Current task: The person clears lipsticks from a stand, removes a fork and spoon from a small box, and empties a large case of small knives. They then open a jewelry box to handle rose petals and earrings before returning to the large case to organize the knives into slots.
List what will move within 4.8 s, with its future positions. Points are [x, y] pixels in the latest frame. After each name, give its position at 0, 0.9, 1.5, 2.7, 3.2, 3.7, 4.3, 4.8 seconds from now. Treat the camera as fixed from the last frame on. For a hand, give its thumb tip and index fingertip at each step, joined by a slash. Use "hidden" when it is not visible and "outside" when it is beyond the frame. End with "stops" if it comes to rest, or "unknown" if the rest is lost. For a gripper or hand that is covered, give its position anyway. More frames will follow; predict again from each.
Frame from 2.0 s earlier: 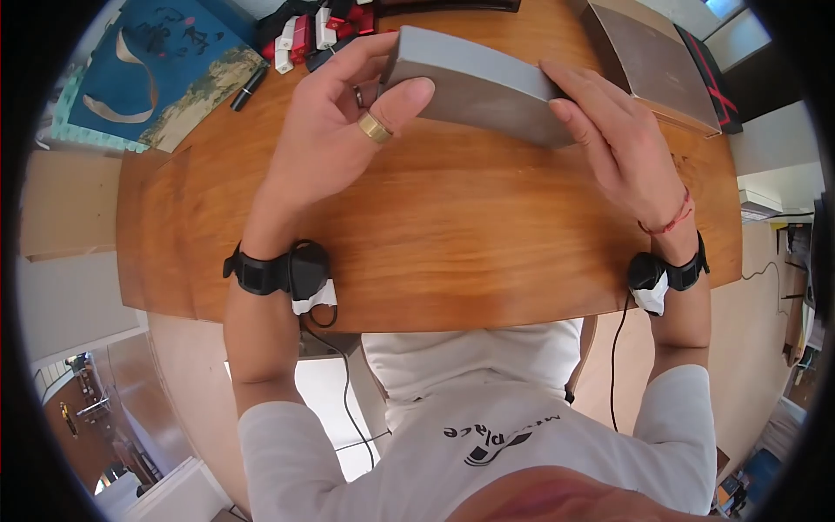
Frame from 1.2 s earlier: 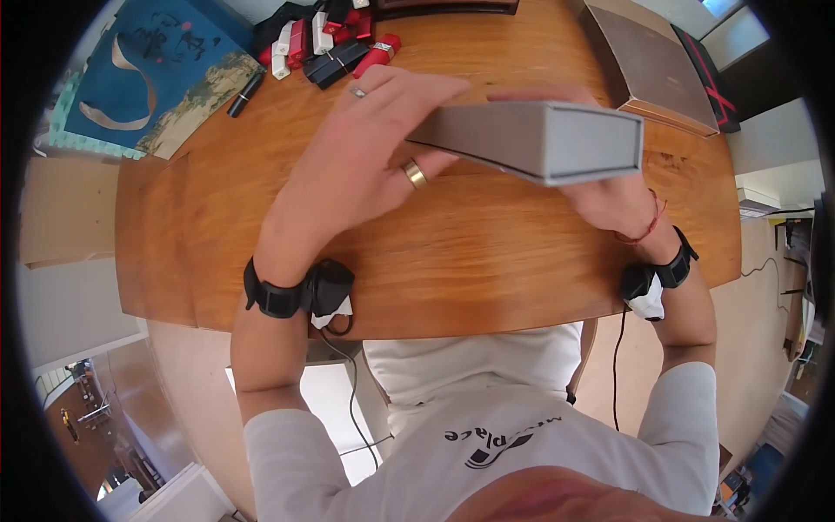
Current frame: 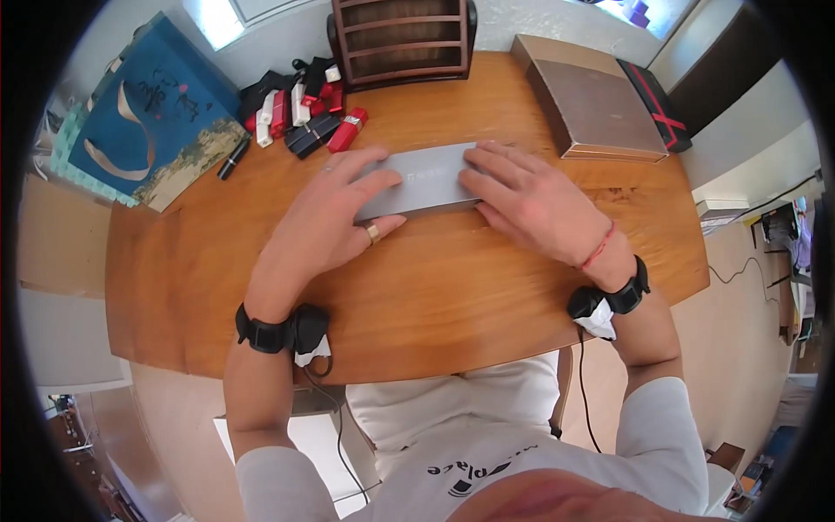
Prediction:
small gray box: [424, 180] [435, 189] [440, 187] [430, 190] [439, 203] [435, 210] [433, 209] [408, 217]
small silver fork: hidden hidden hidden [416, 213] [430, 230] [433, 232] [432, 223] [369, 188]
left hand: [393, 221]/[393, 182] [405, 235]/[399, 163] [413, 239]/[410, 171] [393, 205]/[397, 179] [419, 253]/[422, 205] [418, 258]/[424, 208] [422, 248]/[417, 214] [357, 157]/[366, 174]
right hand: [488, 208]/[468, 175] [493, 210]/[473, 185] [484, 213]/[470, 190] [467, 225]/[441, 207] [455, 236]/[452, 214] [458, 232]/[450, 220] [446, 232]/[445, 214] [437, 254]/[445, 243]

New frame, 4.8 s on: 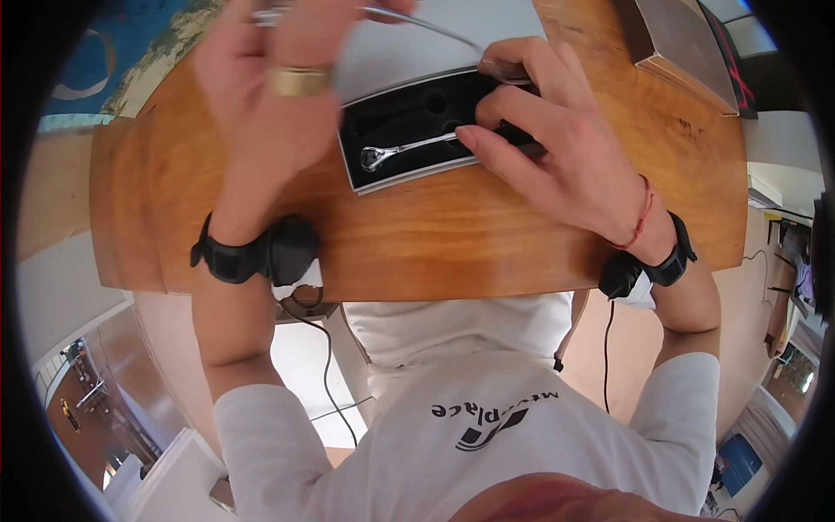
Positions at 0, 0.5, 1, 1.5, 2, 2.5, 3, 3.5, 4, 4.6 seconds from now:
small silver fork: [385, 14] [177, 13] [343, 5] hidden hidden hidden outside outside outside outside
small silver spoon: [431, 141] [431, 141] [432, 143] [389, 113] [482, 31] outside outside outside outside outside
left hand: outside outside outside outside outside outside outside outside [394, 2]/outside outside
right hand: [478, 139]/[492, 124] [460, 158]/[464, 131] [458, 161]/[474, 143] [453, 169]/[464, 149] [495, 122]/[499, 104] [505, 65]/[502, 53] [632, 4]/outside [604, 2]/outside outside outside

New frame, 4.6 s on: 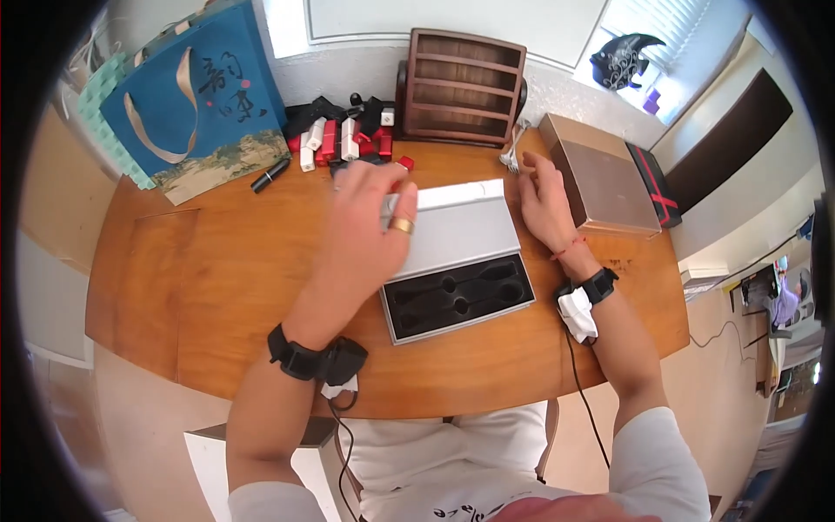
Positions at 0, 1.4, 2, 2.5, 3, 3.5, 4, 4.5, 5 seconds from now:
small gray box: [453, 261] [479, 292] [406, 168] [235, 238] [213, 232] [209, 228] [207, 209] stops
left hand: [413, 189]/[401, 168] [453, 329]/[479, 259] [382, 211]/[369, 137] [225, 247]/[207, 210] [224, 238]/[198, 199] [215, 233]/[195, 197] [219, 212]/[200, 186] [216, 211]/[199, 183] [208, 209]/[192, 188]
right hand: [523, 178]/[524, 157] [541, 154]/[511, 187] [527, 170]/[489, 196] [522, 169]/[487, 203] stops

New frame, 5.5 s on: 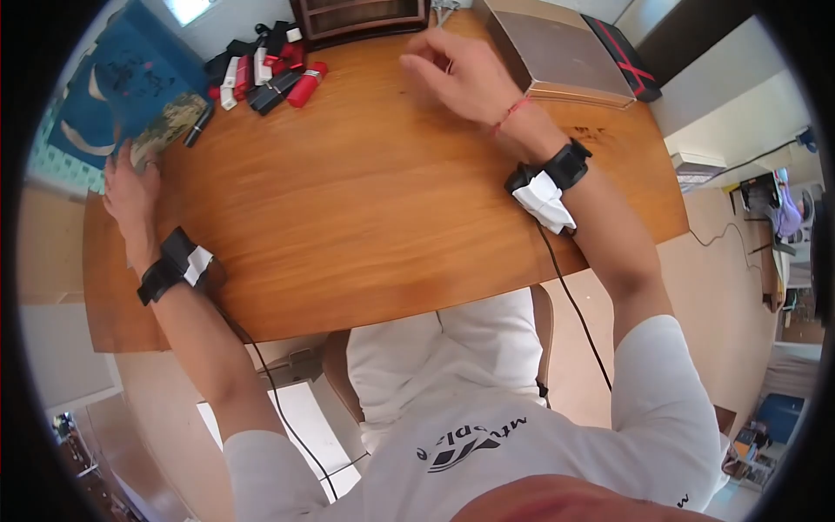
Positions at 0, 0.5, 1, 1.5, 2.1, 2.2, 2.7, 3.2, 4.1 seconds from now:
small gray box: [144, 193] [142, 205] [140, 217] stops
large brown knife case: [558, 50] [558, 50] [558, 50] [558, 50] [552, 60] [555, 74] [590, 219] [572, 214] [526, 270]
left hand: [146, 150]/[125, 141] [142, 120]/[125, 115] [175, 110]/[164, 93] [185, 111]/[173, 95] [221, 106]/[215, 82] [241, 106]/[238, 79] [511, 292]/[547, 226] [530, 302]/[551, 265] [483, 369]/[474, 348]
right hand: [403, 63]/[412, 56] [579, 89]/[581, 85] [583, 92]/[581, 86] [600, 100]/[599, 89] [603, 118]/[604, 109] [591, 148]/[597, 141] [626, 342]/[632, 332] [636, 288]/[599, 303] [604, 330]/[590, 348]

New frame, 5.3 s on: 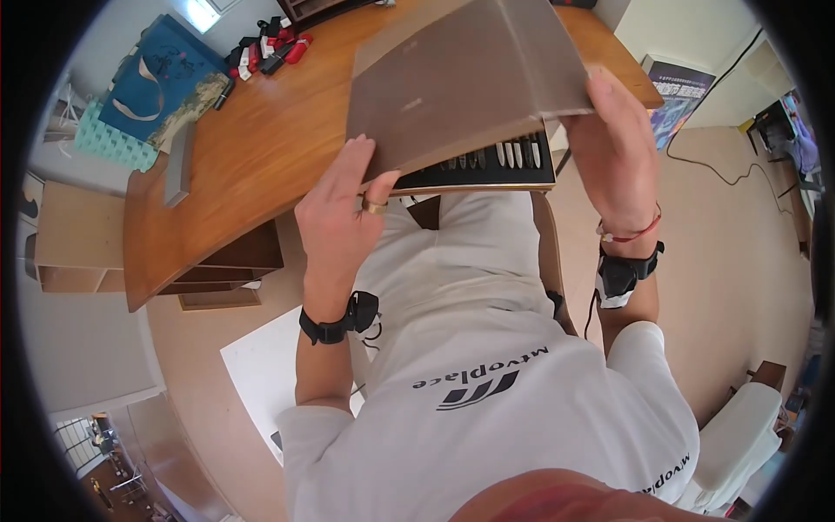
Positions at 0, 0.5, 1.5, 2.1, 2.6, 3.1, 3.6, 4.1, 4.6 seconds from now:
large brown knife case: [463, 98] [362, 128] [383, 118] stops
bunch of small black-handled knives: [502, 154] [502, 154] [457, 82] [460, 80] [443, 84] [432, 86] [449, 89] [436, 88] [452, 82]
left hand: [398, 176]/[369, 145] [274, 191]/[293, 207] [343, 216]/[350, 226] [401, 131]/[393, 121] [403, 133]/[388, 124] [405, 135]/[386, 121] stops
right hand: [597, 74]/[550, 69] [449, 207]/[435, 159] [435, 116]/[468, 69] [430, 123]/[440, 64] [439, 116]/[436, 71] [442, 111]/[442, 73] [468, 100]/[461, 52] [451, 113]/[444, 68] [484, 111]/[470, 56]

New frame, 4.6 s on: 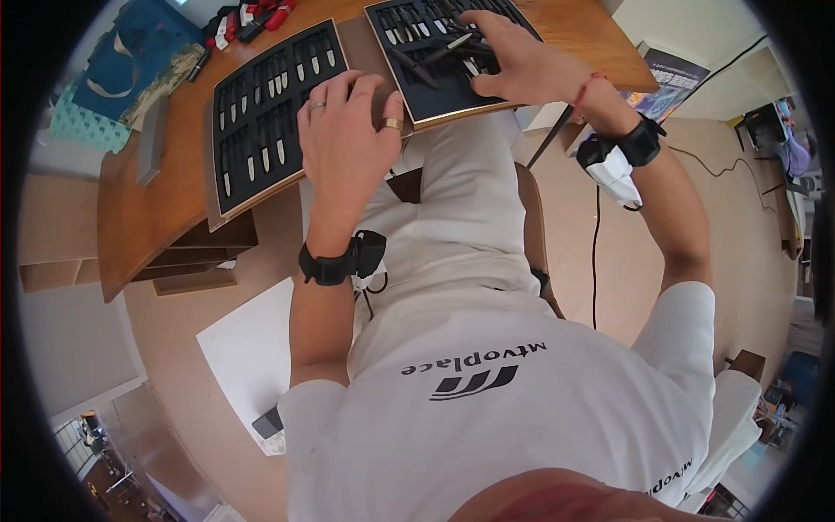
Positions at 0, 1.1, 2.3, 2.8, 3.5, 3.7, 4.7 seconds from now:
bunch of small black-handled knives: [446, 47] [453, 47] [466, 48] [468, 45] [452, 51] [446, 50] [463, 46]
right hand: [479, 78]/[468, 22] [508, 53]/[495, 7] [537, 63]/[538, 33] [551, 52]/[546, 19] [390, 34]/outside [388, 36]/outside [439, 20]/outside

